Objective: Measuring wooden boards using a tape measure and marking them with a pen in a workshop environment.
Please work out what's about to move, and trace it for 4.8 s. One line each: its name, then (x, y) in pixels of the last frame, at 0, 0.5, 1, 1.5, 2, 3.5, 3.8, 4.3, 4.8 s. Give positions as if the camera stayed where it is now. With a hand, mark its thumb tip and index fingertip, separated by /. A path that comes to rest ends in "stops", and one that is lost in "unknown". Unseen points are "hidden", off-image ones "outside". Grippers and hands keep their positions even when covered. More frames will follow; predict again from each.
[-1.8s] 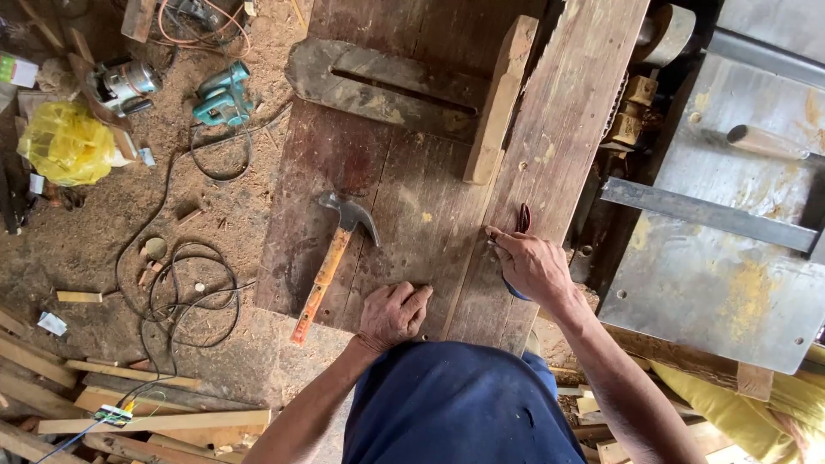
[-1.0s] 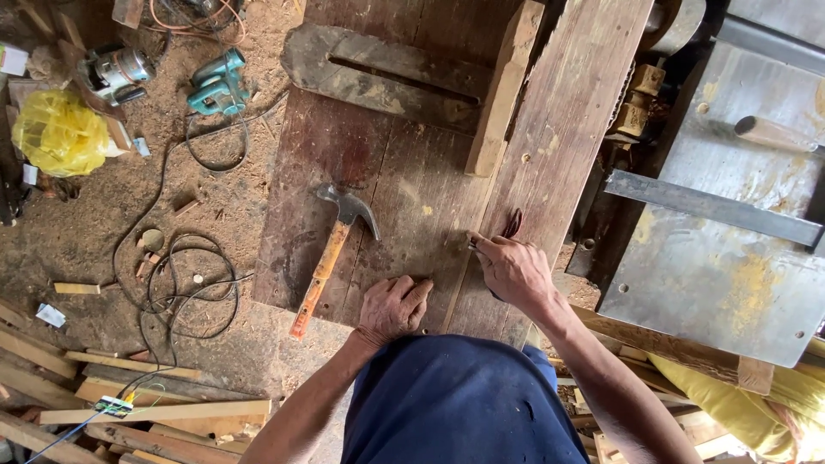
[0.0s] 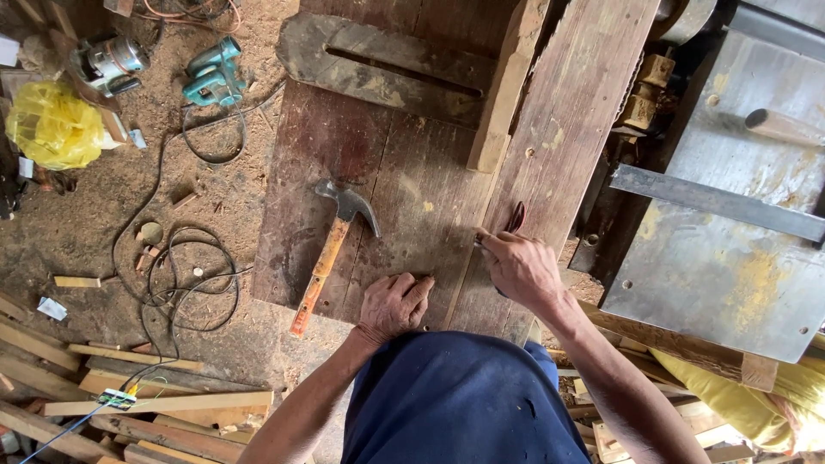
dark red pen: (516, 217) (517, 209) (519, 208) (529, 205) (527, 212) hidden hidden hidden hidden
left hand: (423, 290)/(429, 283) (422, 289)/(429, 283) (423, 290)/(429, 283) (423, 290)/(429, 284) (423, 291)/(429, 283) outside outside outside outside
right hand: (487, 252)/(480, 243) (495, 245)/(489, 232) (498, 243)/(489, 224) (505, 236)/(495, 219) (490, 244)/(482, 231) outside outside outside outside

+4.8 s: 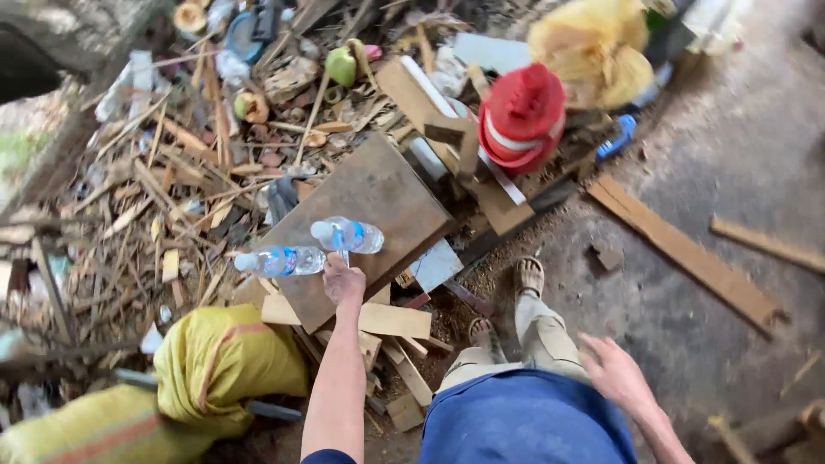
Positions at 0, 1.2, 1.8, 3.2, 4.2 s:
bunch of blue and green markers: (339, 245) (243, 257) (349, 262) outside outside
clear water bottle with blue label: (282, 262) (282, 262) (282, 262) outside outside
clear water bottle with blue label: (352, 236) (488, 306) (618, 342) outside outside
left hand: (349, 271)/(336, 262) (250, 268)/(239, 275) (349, 284)/(337, 279) outside outside
right hand: (583, 355)/(579, 336) (472, 326)/(476, 291) (605, 340)/(630, 329) outside outside

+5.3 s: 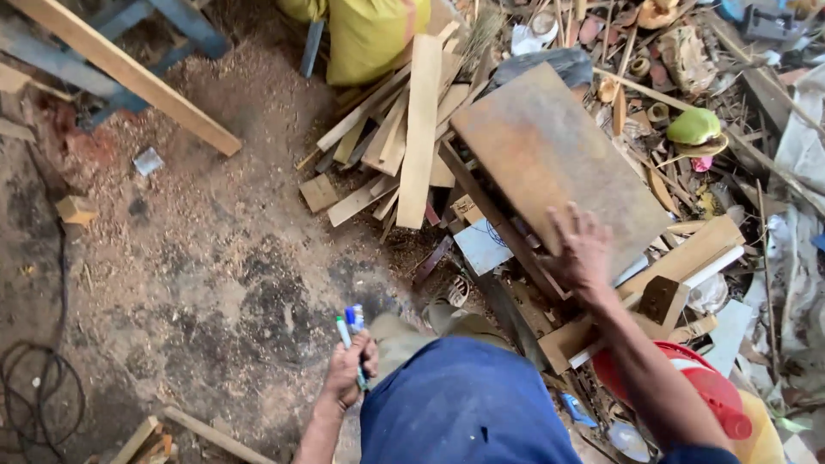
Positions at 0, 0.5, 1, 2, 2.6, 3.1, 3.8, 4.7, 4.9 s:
bunch of blue and green markers: (353, 340) (367, 277) (365, 294) (486, 263) (452, 330) (438, 330) (579, 283) stops
hinged wooden toolbox lid: (561, 168) hidden hidden (651, 104) stops
beige plastic bit case: hidden (562, 242) (562, 242) (562, 242) (562, 242) (562, 242) (562, 242) (570, 151) (563, 147)
left hand: (366, 334)/(367, 341) (380, 270)/(380, 281) (380, 287)/(378, 296) (476, 271)/(462, 277) (455, 252)/(454, 254) (524, 195)/(521, 189) (530, 158)/(529, 156) (568, 160)/(567, 146) (563, 155)/(559, 144)

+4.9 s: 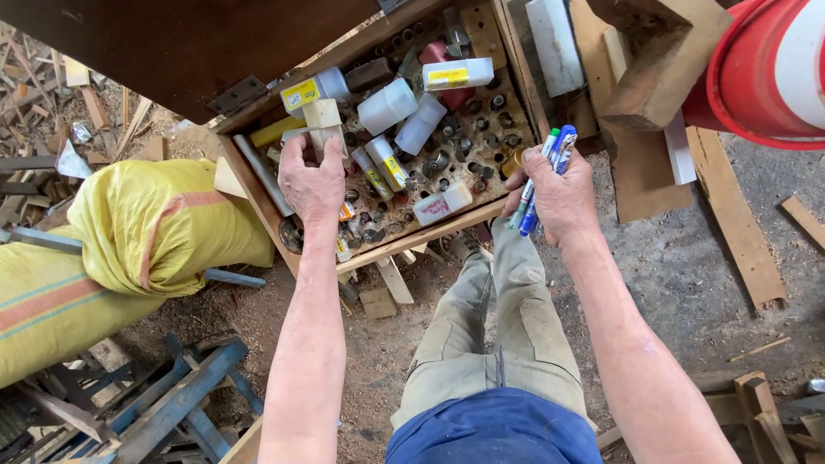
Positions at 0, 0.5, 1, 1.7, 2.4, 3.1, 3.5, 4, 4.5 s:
beige plastic bit case: (325, 126) (306, 138) stops
left hand: (335, 137)/(318, 140) (316, 144)/(287, 146) (308, 169)/(292, 168) (305, 232)/(309, 229) (258, 259)/(283, 263) (260, 257)/(285, 262) (260, 256)/(286, 262) (261, 255)/(287, 261) (295, 203)/(290, 188)

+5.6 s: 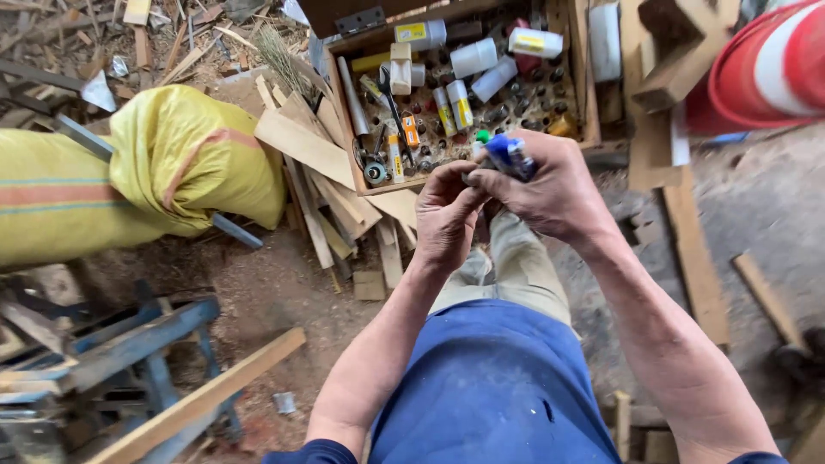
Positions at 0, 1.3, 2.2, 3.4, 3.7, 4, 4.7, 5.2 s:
bunch of blue and green markers: (503, 153) (329, 388) outside outside outside outside outside outside
small metal router bit: (467, 178) hidden outside outside outside outside outside outside
left hand: (482, 184)/(470, 164) (455, 361)/(462, 362) outside outside outside outside outside outside
right hand: (466, 173)/(480, 162) (330, 408)/(343, 397) outside outside outside outside outside outside

